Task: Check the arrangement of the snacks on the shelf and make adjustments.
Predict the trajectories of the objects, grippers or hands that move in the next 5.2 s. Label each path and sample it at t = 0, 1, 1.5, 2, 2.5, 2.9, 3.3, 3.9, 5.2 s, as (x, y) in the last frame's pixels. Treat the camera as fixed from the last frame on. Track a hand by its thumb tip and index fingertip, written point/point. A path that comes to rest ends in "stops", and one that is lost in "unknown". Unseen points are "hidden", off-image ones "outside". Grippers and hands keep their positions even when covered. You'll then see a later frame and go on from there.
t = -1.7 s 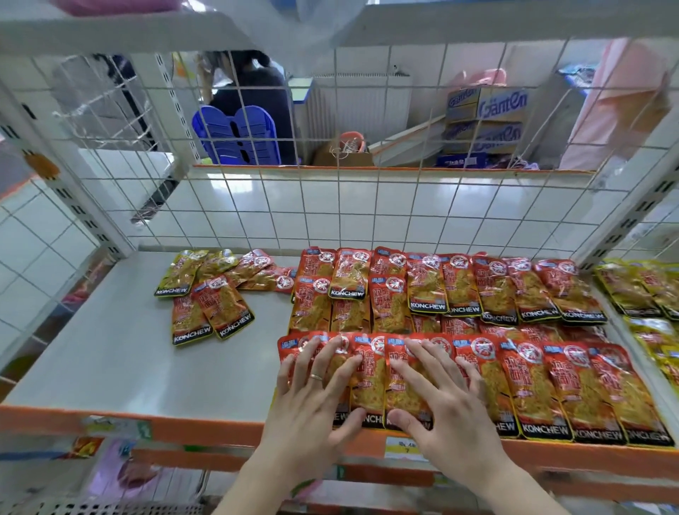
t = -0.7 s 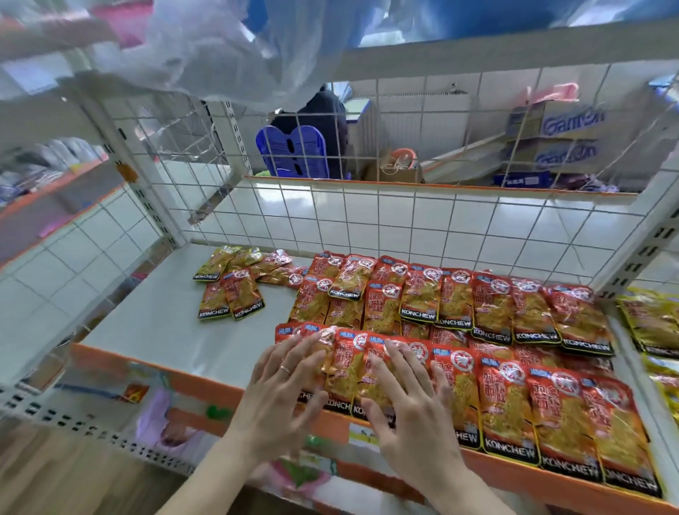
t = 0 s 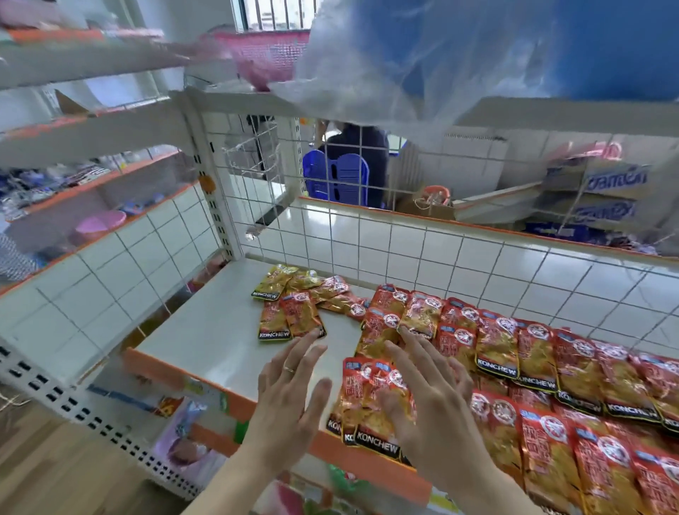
yellow KONCHEW snack packet: (302, 281) (302, 281) (266, 315) (270, 313) (371, 357) (478, 402) (514, 399) (527, 370) (529, 370)
red KONCHEW snack packet: (302, 315) (294, 306) (285, 322) (316, 330) (468, 376) (589, 434) (649, 441) (660, 408) (579, 389)
left hand: (326, 379)/(328, 344) (267, 314)/(274, 298) (249, 320)/(241, 307) (261, 320)/(259, 312) (376, 352)/(378, 349) (499, 395)/(493, 392) (536, 391)/(529, 386) (545, 359)/(539, 354) (546, 358)/(541, 357)
right hand: (379, 391)/(383, 344) (290, 319)/(299, 301) (288, 330)/(285, 314) (316, 336)/(314, 327) (474, 379)/(473, 370) (600, 439)/(597, 431) (664, 448)/(662, 442) (678, 414)/(678, 404) (593, 393)/(611, 376)

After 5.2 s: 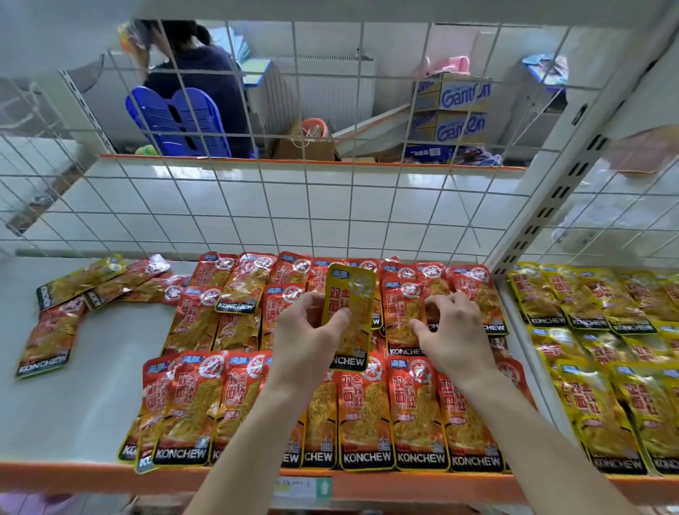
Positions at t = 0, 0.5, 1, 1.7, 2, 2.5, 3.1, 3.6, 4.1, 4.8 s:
yellow KONCHEW snack packet: (348, 316) (355, 314) (441, 354) outside outside outside outside outside (661, 312) (660, 308)
left hand: (349, 306)/(345, 306) (356, 302)/(351, 301) (451, 350)/(447, 342) outside outside outside outside outside outside/(666, 289) outside
right hand: (410, 319)/(426, 298) (410, 322)/(419, 285) (531, 390)/(546, 341) outside outside outside outside outside outside outside

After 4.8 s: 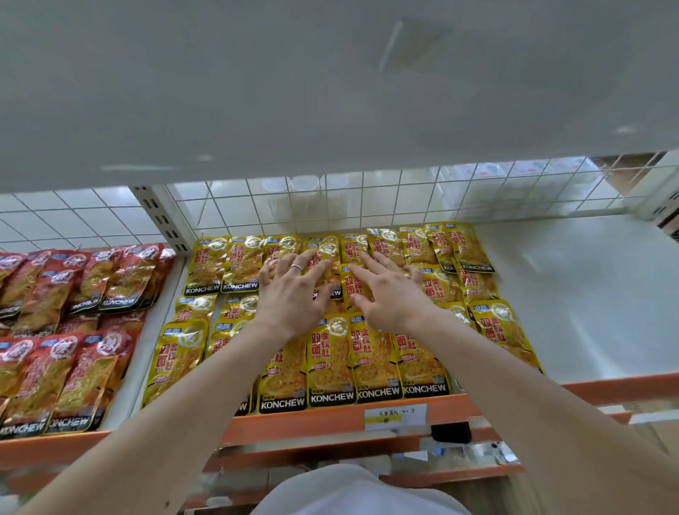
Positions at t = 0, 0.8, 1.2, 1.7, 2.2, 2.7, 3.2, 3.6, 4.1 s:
left hand: (333, 280)/(328, 253) (322, 270)/(319, 245) (283, 303)/(268, 272) (19, 483)/(5, 429) outside unknown
right hand: (351, 291)/(348, 260) (343, 288)/(335, 258) (304, 309)/(297, 267) (60, 451)/(45, 378) outside unknown

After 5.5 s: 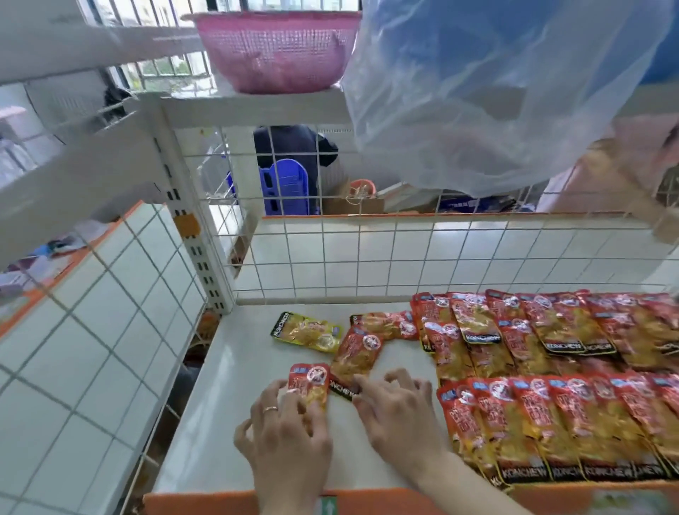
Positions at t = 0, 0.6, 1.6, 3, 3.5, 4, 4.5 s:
red KONCHEW snack packet: (308, 391) (314, 394) (328, 393) (629, 412) (525, 336) (527, 331) (525, 338)
red KONCHEW snack packet: (354, 361) (366, 409) (412, 394) outside (609, 326) (581, 327) (576, 334)
left hand: (313, 409)/(310, 413) (323, 407)/(295, 389) (330, 395)/(319, 396) (629, 406)/(643, 404) (528, 327)/(520, 327) (531, 323)/(519, 316) (529, 330)/(503, 305)
right hand: (356, 402)/(354, 391) (359, 408)/(380, 385) (412, 395)/(421, 381) outside (608, 330)/(615, 317) (585, 334)/(585, 316) (582, 339)/(580, 326)

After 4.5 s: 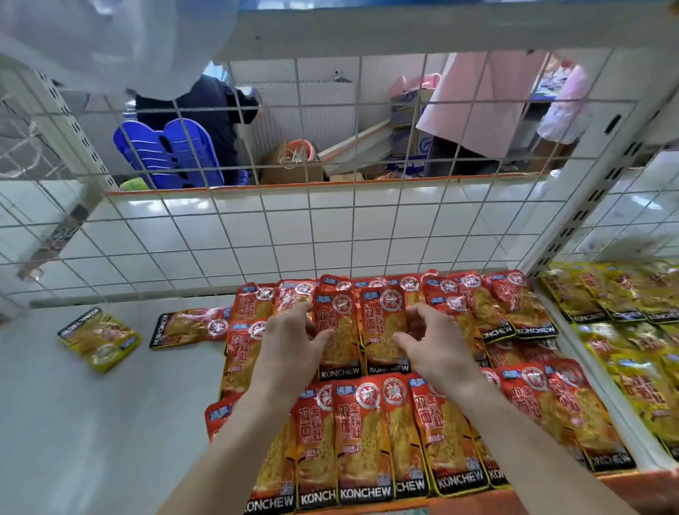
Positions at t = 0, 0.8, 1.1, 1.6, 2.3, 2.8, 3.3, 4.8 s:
yellow KONCHEW snack packet: (99, 339) (99, 339) (99, 339) (99, 339) (99, 339) (116, 344) (93, 342) (350, 359)
red KONCHEW snack packet: (191, 327) (191, 327) (191, 327) (191, 327) (191, 327) (191, 327) (191, 327) (221, 303)
left hand: (333, 327)/(314, 298) (346, 350)/(344, 320) (346, 348)/(346, 322) (318, 376)/(309, 348) (113, 421)/(107, 384) (86, 344)/(107, 300) (82, 323)/(88, 317) (212, 312)/(217, 297)
right hand: (393, 333)/(396, 318) (384, 346)/(377, 309) (384, 345)/(377, 308) (361, 340)/(349, 306) (164, 384)/(160, 346) (129, 372)/(128, 342) (125, 356)/(137, 329) (348, 356)/(343, 343)

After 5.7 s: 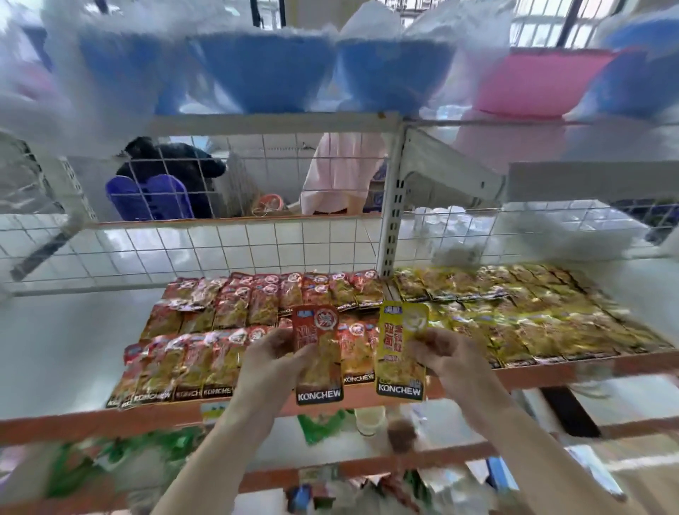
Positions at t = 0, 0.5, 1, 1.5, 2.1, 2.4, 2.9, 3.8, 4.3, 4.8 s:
yellow KONCHEW snack packet: (402, 350) (399, 318) (396, 294) (395, 300) (456, 308) (535, 320) (585, 318) (535, 281) (518, 284) (525, 279)
red KONCHEW snack packet: (317, 354) (327, 316) (343, 295) (342, 301) stops
left hand: (320, 350)/(314, 340) (329, 312)/(316, 301) (346, 290)/(335, 282) (344, 295)/(322, 284) (401, 296)/(386, 285) (478, 317)/(451, 302) (542, 338)/(514, 316) (521, 301)/(497, 286) (519, 301)/(496, 287) (522, 303)/(502, 284)
right hand: (404, 345)/(401, 341) (406, 316)/(401, 313) (404, 293)/(398, 295) (403, 301)/(398, 298) (457, 306)/(453, 298) (530, 319)/(526, 308) (584, 322)/(579, 308) (533, 279)/(534, 272) (520, 280)/(520, 273) (519, 295)/(508, 276)

